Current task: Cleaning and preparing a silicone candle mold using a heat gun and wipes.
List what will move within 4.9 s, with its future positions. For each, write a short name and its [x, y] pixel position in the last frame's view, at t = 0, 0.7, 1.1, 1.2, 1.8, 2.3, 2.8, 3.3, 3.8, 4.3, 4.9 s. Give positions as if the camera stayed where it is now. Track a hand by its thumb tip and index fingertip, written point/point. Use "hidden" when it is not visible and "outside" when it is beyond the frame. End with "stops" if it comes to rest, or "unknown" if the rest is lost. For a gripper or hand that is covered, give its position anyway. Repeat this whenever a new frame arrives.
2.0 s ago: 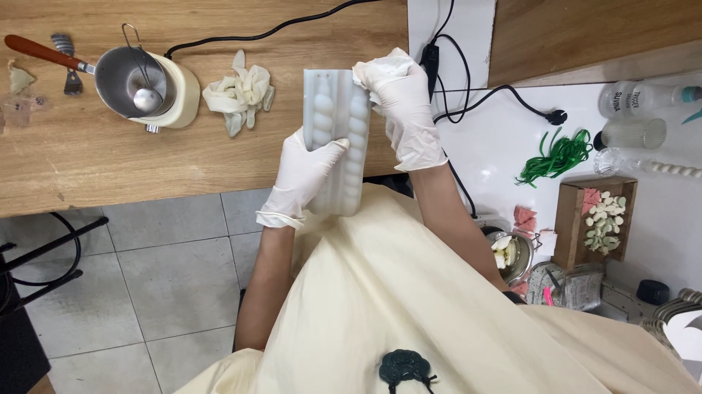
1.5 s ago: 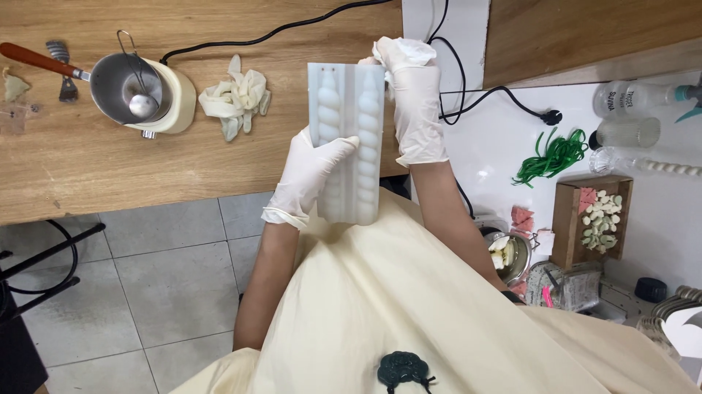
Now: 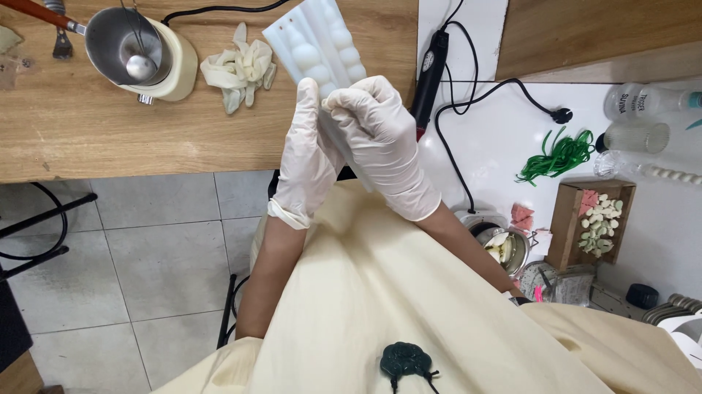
white silicone candle mold: [335, 88] [339, 115] [333, 99] [331, 91] [344, 115] [350, 131] [348, 133] [359, 147] [346, 95] [349, 98] [332, 97]
small crumpled white wipe: hidden [383, 99] hidden hidden hidden [371, 88] [341, 73] [368, 79] [390, 76] [365, 96] [392, 104]
left hand: [301, 91]/[336, 81] [296, 98]/[333, 80] [302, 99]/[335, 88] [302, 102]/[331, 94] [315, 101]/[336, 89] [311, 108]/[333, 96] [320, 112]/[334, 95] [322, 114]/[344, 105] [309, 94]/[345, 89] [313, 93]/[345, 90] [278, 85]/[333, 68]
right hand: [335, 108]/[335, 97] [370, 94]/[370, 86] [321, 109]/[319, 100] [318, 110]/[315, 95] [321, 89]/[325, 77] [352, 95]/[357, 87] [329, 77]/[333, 67] [351, 86]/[353, 76] [377, 74]/[376, 67] [342, 92]/[354, 82] [382, 100]/[381, 89]

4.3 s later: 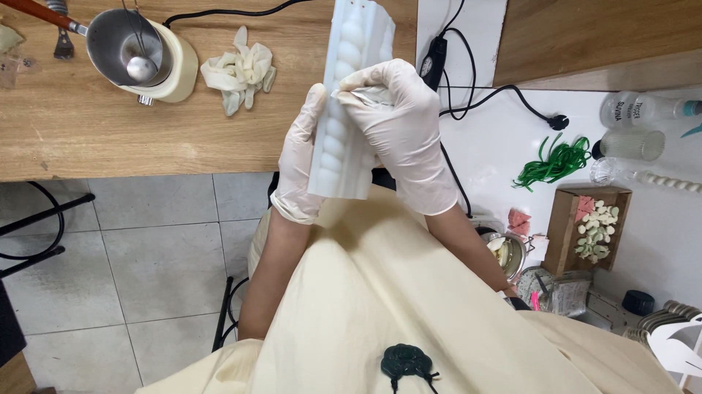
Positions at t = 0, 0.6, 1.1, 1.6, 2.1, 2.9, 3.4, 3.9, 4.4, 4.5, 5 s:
white silicone candle mold: [351, 98] [334, 97] [323, 90] [310, 98] [331, 102] [346, 149] [339, 147] [330, 147] [296, 105] [287, 94] [322, 74]
small crumpled white wipe: [367, 96] [394, 105] [389, 139] [374, 135] [362, 131] [404, 86] hidden hidden hidden hidden hidden
left hand: [316, 93]/[347, 91] [282, 84]/[337, 69] [278, 100]/[306, 80] [258, 91]/[317, 60] [339, 113]/[325, 68] [341, 156]/[353, 114] [315, 169]/[337, 121] [291, 129]/[335, 118] [262, 85]/[308, 68] [259, 86]/[304, 61] [305, 80]/[316, 53]
right hand: [345, 92]/[357, 83] [384, 102]/[383, 90] [376, 148]/[373, 130] [367, 178]/[359, 175] [337, 131]/[341, 109] [379, 85]/[380, 63] [352, 127]/[312, 101] [376, 45]/[372, 11] [332, 154]/[312, 115] [344, 206]/[318, 185] [340, 64]/[340, 46]

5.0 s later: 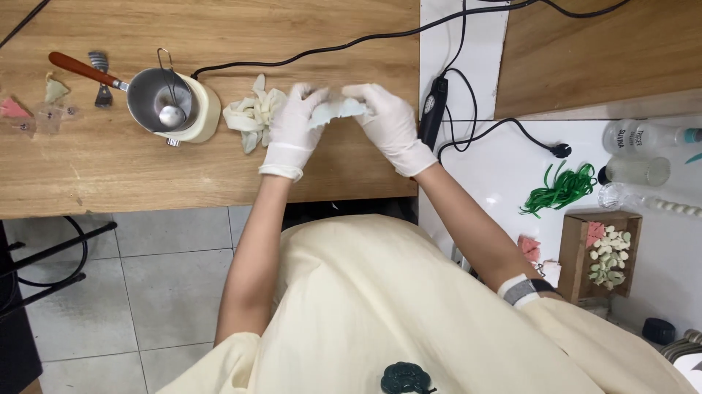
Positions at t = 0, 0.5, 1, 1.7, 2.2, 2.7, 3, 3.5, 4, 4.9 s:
white silicone candle mold: [336, 109] [348, 81] [338, 112] [331, 153] [429, 214] outside outside outside outside outside
small crumpled white wipe: hidden hidden [364, 127] [416, 174] [576, 293] [610, 338] [639, 362] outside outside hidden
left hand: [320, 115]/[330, 92] [322, 97]/[325, 75] [318, 117]/[317, 113] [305, 148]/[310, 147] [393, 191]/[401, 185] [637, 294]/[623, 305] [669, 313]/[664, 340] [665, 287]/[654, 302] [653, 247]/[631, 256] outside
right hand: [352, 102]/[351, 86] [361, 83]/[357, 64] [360, 105]/[352, 106] [420, 172]/[417, 161] [581, 301]/[576, 292] [617, 358]/[611, 347] [646, 382]/[637, 365] outside outside outside

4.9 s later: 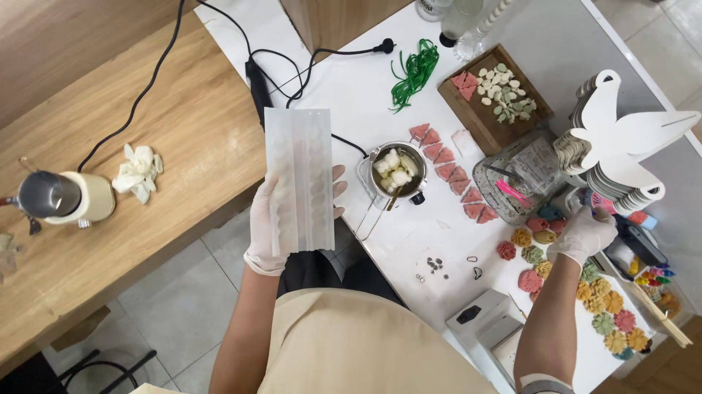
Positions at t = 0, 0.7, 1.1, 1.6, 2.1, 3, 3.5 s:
white silicone candle mold: [299, 181] [171, 266] [190, 257] [212, 273] [282, 260] [258, 235] [236, 271]
left hand: [275, 169]/[321, 155] [178, 247]/[234, 203] [205, 238]/[239, 209] [206, 266]/[228, 248] [289, 263]/[222, 259] [235, 308]/[174, 341] [341, 249]/[326, 254]
right hand: [586, 205]/[597, 210] [249, 370]/[229, 323] [250, 277]/[244, 264] [326, 219]/[332, 200] [279, 237]/[267, 232] [253, 207]/[262, 201] [255, 174]/[255, 172]

